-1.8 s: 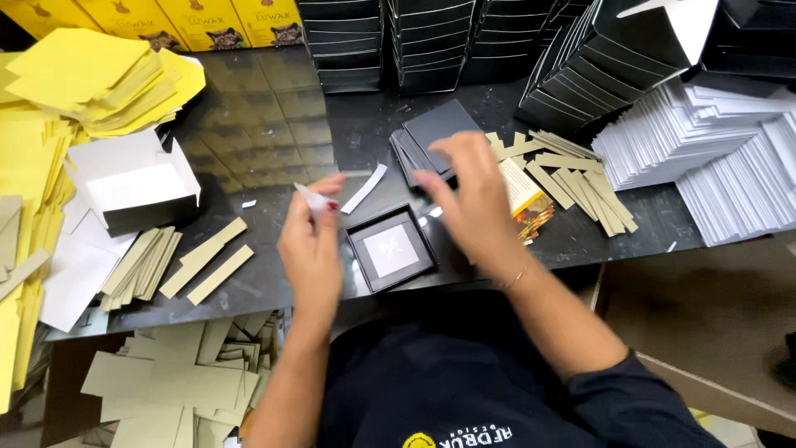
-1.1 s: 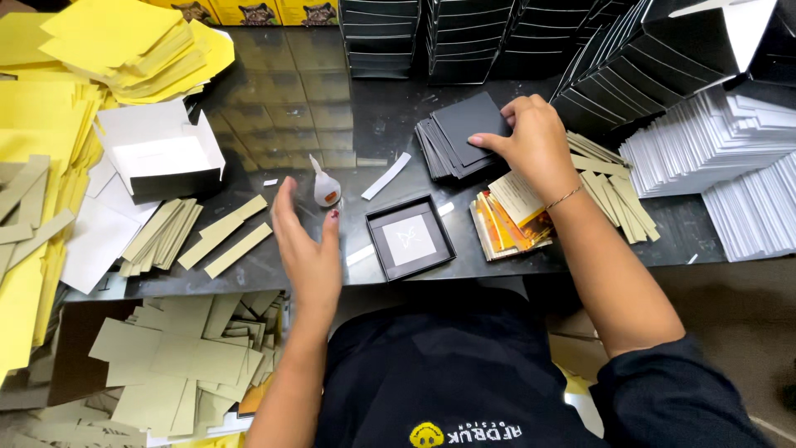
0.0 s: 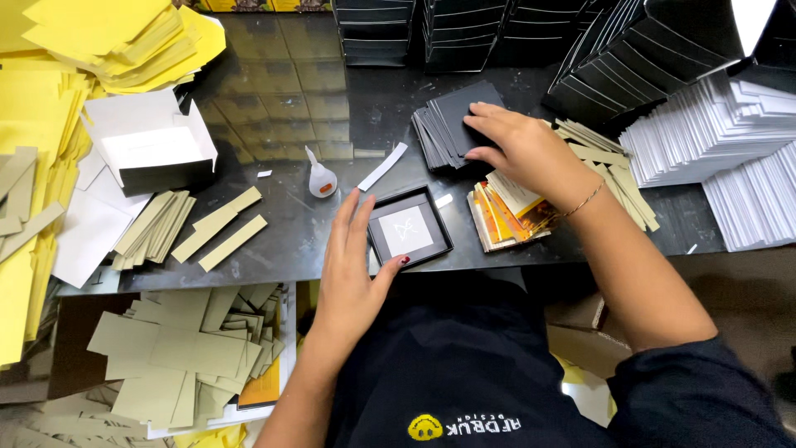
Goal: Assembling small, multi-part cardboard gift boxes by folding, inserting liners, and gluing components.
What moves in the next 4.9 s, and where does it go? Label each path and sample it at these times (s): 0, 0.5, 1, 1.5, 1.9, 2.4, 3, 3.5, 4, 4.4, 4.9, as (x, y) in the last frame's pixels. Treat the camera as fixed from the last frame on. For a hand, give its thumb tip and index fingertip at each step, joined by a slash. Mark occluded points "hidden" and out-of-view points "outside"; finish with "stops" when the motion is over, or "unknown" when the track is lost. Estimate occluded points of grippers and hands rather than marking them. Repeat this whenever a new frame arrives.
shallow black box tray: (407, 229) (408, 229) (409, 230) (416, 233) (419, 247) (419, 247) (419, 247) (419, 247) (419, 247) (394, 236) (410, 223)
black square liner card: (469, 115) (470, 114) (468, 113) (471, 121) (406, 219) (467, 157) (523, 149) (511, 161) (429, 218) (416, 219) (416, 219)
black liner card with white back: hidden hidden hidden hidden hidden hidden (543, 108) (471, 105) stops
left hand: (403, 256)/(372, 196) (398, 257)/(371, 199) (400, 257)/(373, 201) (431, 259)/(394, 203) (395, 231)/(391, 201) (427, 174)/(440, 164) (481, 127)/(498, 124) (449, 153)/(431, 112) (421, 288)/(363, 205) (421, 279)/(371, 201) (423, 274)/(377, 201)
right hand: (470, 152)/(467, 122) (467, 153)/(468, 128) (464, 146)/(464, 130) (510, 138)/(495, 122) (450, 221)/(456, 186) (495, 159)/(497, 161) (555, 139)/(553, 141) (549, 161)/(546, 164) (460, 207)/(468, 197) (447, 207)/(453, 198) (444, 210)/(450, 204)

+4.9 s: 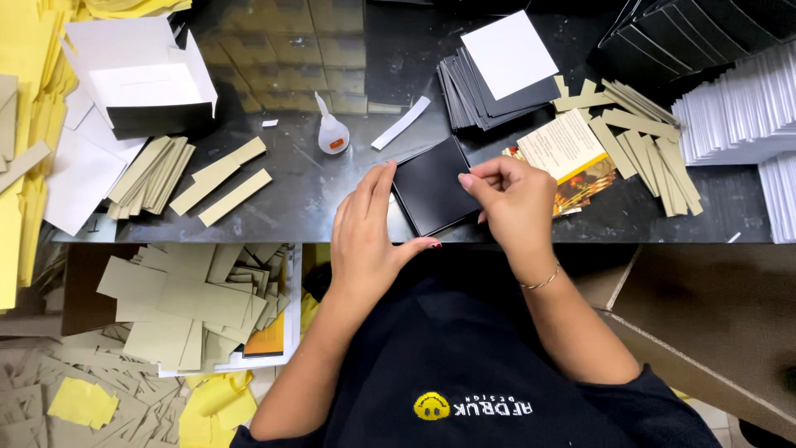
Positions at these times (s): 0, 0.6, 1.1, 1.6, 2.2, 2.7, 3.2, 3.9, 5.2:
small glue bottle: (332, 133) (332, 133) (332, 133) (332, 133) (332, 133) (332, 133) (332, 133) (332, 133) (385, 98)
left hand: (437, 245)/(392, 162) (436, 244)/(398, 171) (435, 243)/(398, 177) (432, 241)/(397, 178) (437, 240)/(397, 178) (437, 243)/(400, 179) stops
right hand: (465, 176)/(472, 170) (462, 182)/(473, 181) (461, 187)/(450, 157) (460, 187)/(464, 165) (470, 216)/(476, 203) (420, 228)/(435, 233) (475, 191)/(448, 160) (463, 204)/(430, 185) (372, 113)/(364, 92)

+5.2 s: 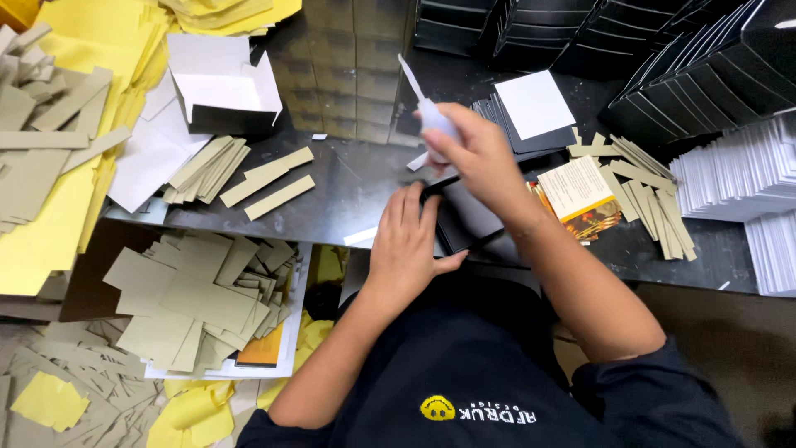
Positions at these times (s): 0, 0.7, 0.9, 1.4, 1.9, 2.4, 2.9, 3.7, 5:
small glue bottle: (435, 122) (497, 217) (503, 211) (544, 204) (441, 192) (385, 169) (384, 172) stops
printed card with white back: (577, 190) (577, 190) (577, 190) (577, 190) (577, 190) (574, 190) (672, 162) (472, 195) (465, 205)
left hand: (461, 255)/(435, 201) (464, 254)/(435, 199) (463, 254)/(434, 198) (474, 249)/(435, 187) (455, 200)/(453, 180) (390, 176)/(387, 157) (388, 186)/(378, 154) (463, 250)/(419, 175) (464, 246)/(441, 210)
right hand: (422, 133)/(416, 115) (493, 205)/(504, 205) (494, 196)/(503, 200) (555, 185)/(550, 192) (535, 206)/(528, 195) (550, 217)/(585, 187) (712, 171)/(705, 158) (497, 184)/(501, 180) (486, 201)/(478, 198)

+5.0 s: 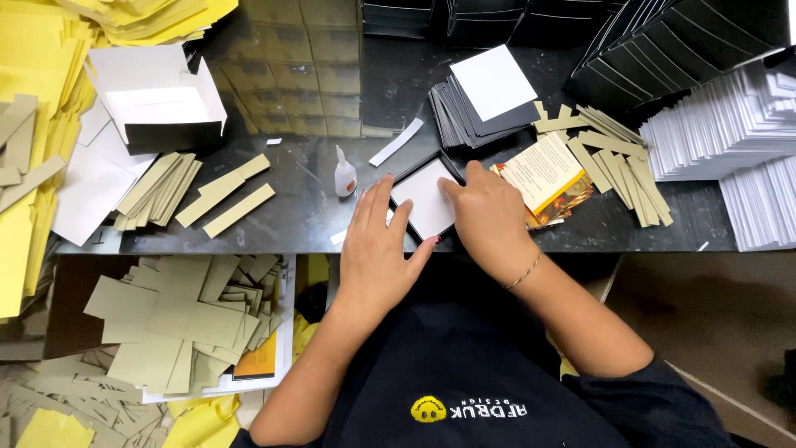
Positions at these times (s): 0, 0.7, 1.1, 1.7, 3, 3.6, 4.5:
small glue bottle: (345, 177) (345, 177) (342, 170) (481, 197) (505, 191) (347, 157) (340, 171)
black liner card with white back: (494, 82) (494, 82) (494, 82) (494, 82) (494, 82) (489, 77) (496, 171)
left hand: (435, 239)/(407, 205) (435, 240)/(408, 207) (436, 242)/(408, 207) (435, 240)/(406, 205) (445, 244)/(388, 176) (354, 165)/(348, 159) (406, 240)/(416, 207)
right hand: (455, 190)/(447, 187) (463, 211)/(444, 217) (333, 185)/(330, 166) (468, 182)/(481, 187) (512, 165)/(505, 179) (469, 87)/(506, 53) (538, 167)/(539, 165)

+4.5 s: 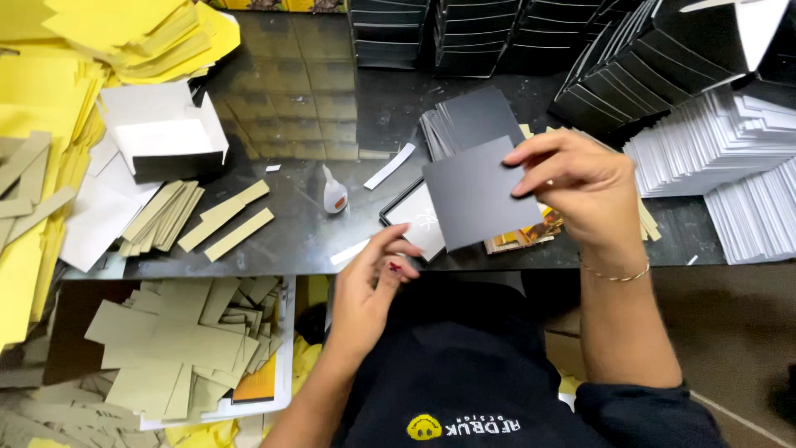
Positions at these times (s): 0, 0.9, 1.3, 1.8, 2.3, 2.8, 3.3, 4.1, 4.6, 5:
black liner card with white back: (481, 193) (437, 205) (429, 211) (442, 200) (425, 212) (426, 218) (419, 223) (416, 224) stops
left hand: (394, 262)/(405, 229) (438, 270)/(374, 202) (437, 268)/(374, 201) (436, 264)/(375, 201) (436, 264)/(378, 201) (428, 268)/(382, 200) (425, 272)/(391, 211) (424, 267)/(415, 245) stops
right hand: (518, 189)/(518, 188) (463, 196)/(464, 182) (455, 200)/(453, 188) (470, 188)/(467, 177) (449, 198)/(448, 190) (449, 206)/(449, 201) (446, 215)/(447, 209) (444, 214)/(451, 212) (443, 215)/(435, 200) (445, 218)/(430, 192)

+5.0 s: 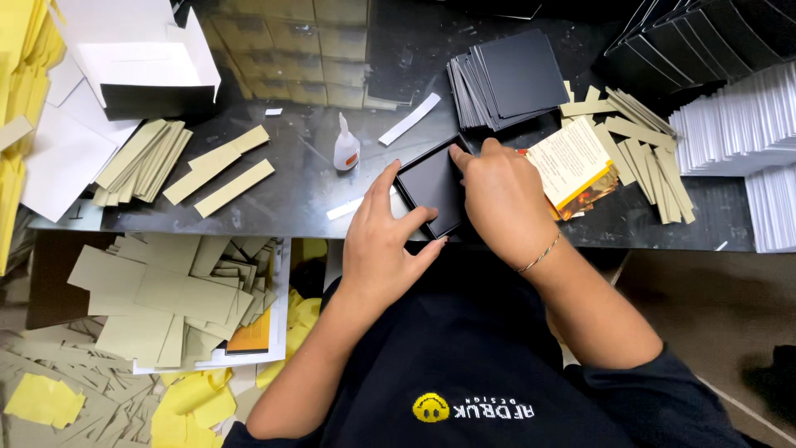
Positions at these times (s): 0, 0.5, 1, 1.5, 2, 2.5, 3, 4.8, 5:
shallow black box tray: (437, 188) (443, 186) (444, 188) (443, 189) (441, 189) (450, 190) outside hidden hidden
black liner card with white back: (435, 189) (443, 187) (444, 185) (442, 186) (441, 189) (450, 190) outside hidden hidden
unfolded black and white box: (141, 60) (141, 60) (141, 60) (141, 60) (141, 60) (141, 60) (141, 60) (130, 49) (77, 17)
left hand: (440, 239)/(431, 215) (441, 239)/(430, 216) (445, 240)/(432, 202) (440, 241)/(414, 188) (444, 241)/(412, 189) (447, 241)/(413, 191) (446, 236)/(398, 160) (121, 95)/(127, 79) (98, 120)/(112, 106)
right hand: (469, 183)/(455, 152) (483, 197)/(483, 190) (463, 217)/(447, 234) (445, 205)/(411, 196) (452, 208)/(436, 182) (481, 228)/(471, 216) outside (711, 115)/(701, 108) (549, 170)/(543, 167)

